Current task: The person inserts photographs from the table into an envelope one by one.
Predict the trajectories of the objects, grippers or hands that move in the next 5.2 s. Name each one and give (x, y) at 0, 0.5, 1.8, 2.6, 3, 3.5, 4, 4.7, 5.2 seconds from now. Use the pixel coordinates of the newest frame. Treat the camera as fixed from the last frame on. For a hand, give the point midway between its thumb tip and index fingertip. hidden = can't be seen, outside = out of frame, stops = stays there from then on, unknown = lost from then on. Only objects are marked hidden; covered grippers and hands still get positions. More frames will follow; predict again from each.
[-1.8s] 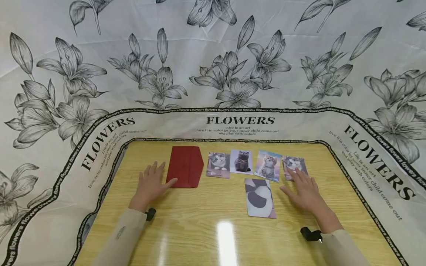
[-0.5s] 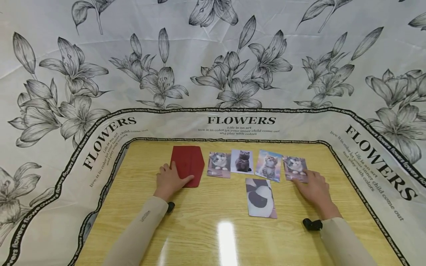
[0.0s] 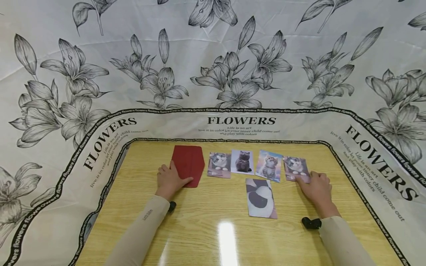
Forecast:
red envelope: (187, 166) (187, 167) (190, 164) (191, 162) (194, 164) (196, 164) (199, 164) (202, 165) (203, 165)
grey and white kitten photo: (296, 169) (296, 170) (298, 170) (299, 164) (282, 157) (253, 158) (236, 158) (223, 158) (219, 157)
left hand: (188, 169) (185, 170) (188, 169) (190, 167) (192, 168) (195, 169) (199, 169) (202, 170) (204, 170)
right hand: (310, 174) (309, 175) (313, 176) (315, 172) (297, 166) (271, 166) (253, 166) (241, 166) (234, 165)

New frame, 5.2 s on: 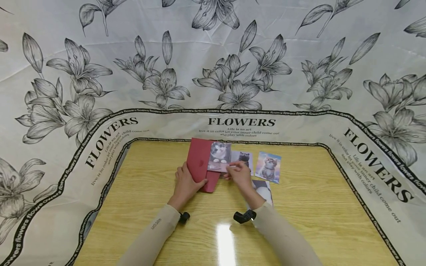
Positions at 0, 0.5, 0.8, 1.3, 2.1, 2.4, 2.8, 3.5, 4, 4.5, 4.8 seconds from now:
grey and white kitten photo: (220, 157) (218, 157) (216, 157) (214, 157) (212, 156) (212, 156) (212, 156) (211, 157) (209, 157) (205, 157) (205, 157)
right hand: (234, 166) (230, 167) (228, 165) (225, 164) (219, 162) (218, 162) (217, 161) (219, 161) (235, 160) (257, 162) (269, 165)

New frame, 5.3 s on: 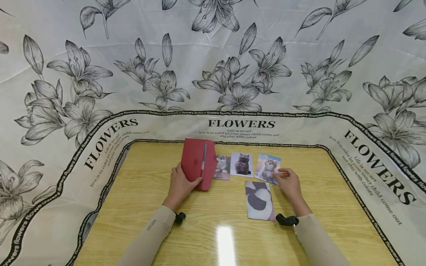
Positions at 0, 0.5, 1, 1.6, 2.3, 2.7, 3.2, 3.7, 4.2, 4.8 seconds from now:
pastel blue kitten photo: (268, 168) (268, 168) (269, 169) (268, 168) (267, 168) (267, 167) (266, 164) (262, 162) (250, 159) (237, 158)
right hand: (282, 172) (283, 176) (281, 178) (280, 179) (281, 174) (283, 174) (282, 170) (278, 167) (267, 165) (254, 165)

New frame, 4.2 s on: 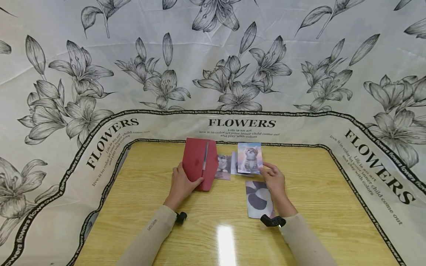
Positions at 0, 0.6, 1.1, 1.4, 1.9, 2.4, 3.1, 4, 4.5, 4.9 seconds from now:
pastel blue kitten photo: (250, 158) (237, 158) (227, 159) (224, 159) (221, 159) (217, 159) (215, 159) (213, 159) stops
right hand: (267, 165) (255, 164) (245, 165) (242, 165) (239, 166) (234, 166) (229, 167) (224, 167) (223, 165) (220, 165)

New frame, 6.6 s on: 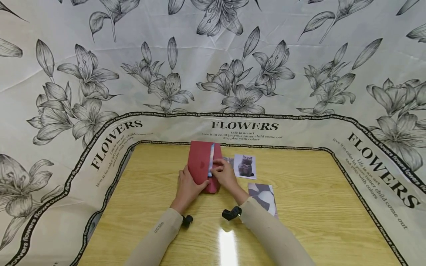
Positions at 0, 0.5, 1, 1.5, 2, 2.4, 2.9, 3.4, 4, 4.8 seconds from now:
right hand: (218, 165) (218, 165) (220, 165) (232, 165) (249, 165) (257, 167) (260, 169) (259, 170) stops

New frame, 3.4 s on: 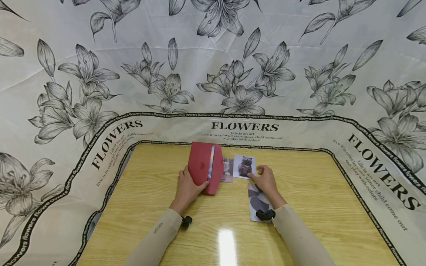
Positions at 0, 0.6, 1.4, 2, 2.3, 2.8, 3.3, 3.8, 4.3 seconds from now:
black cat photo: (244, 167) (244, 167) (244, 167) (245, 166) (246, 166) (247, 165) (241, 159) (230, 160) (225, 161)
right hand: (259, 171) (258, 172) (259, 173) (259, 172) (260, 170) (261, 167) (256, 162) (245, 163) (240, 164)

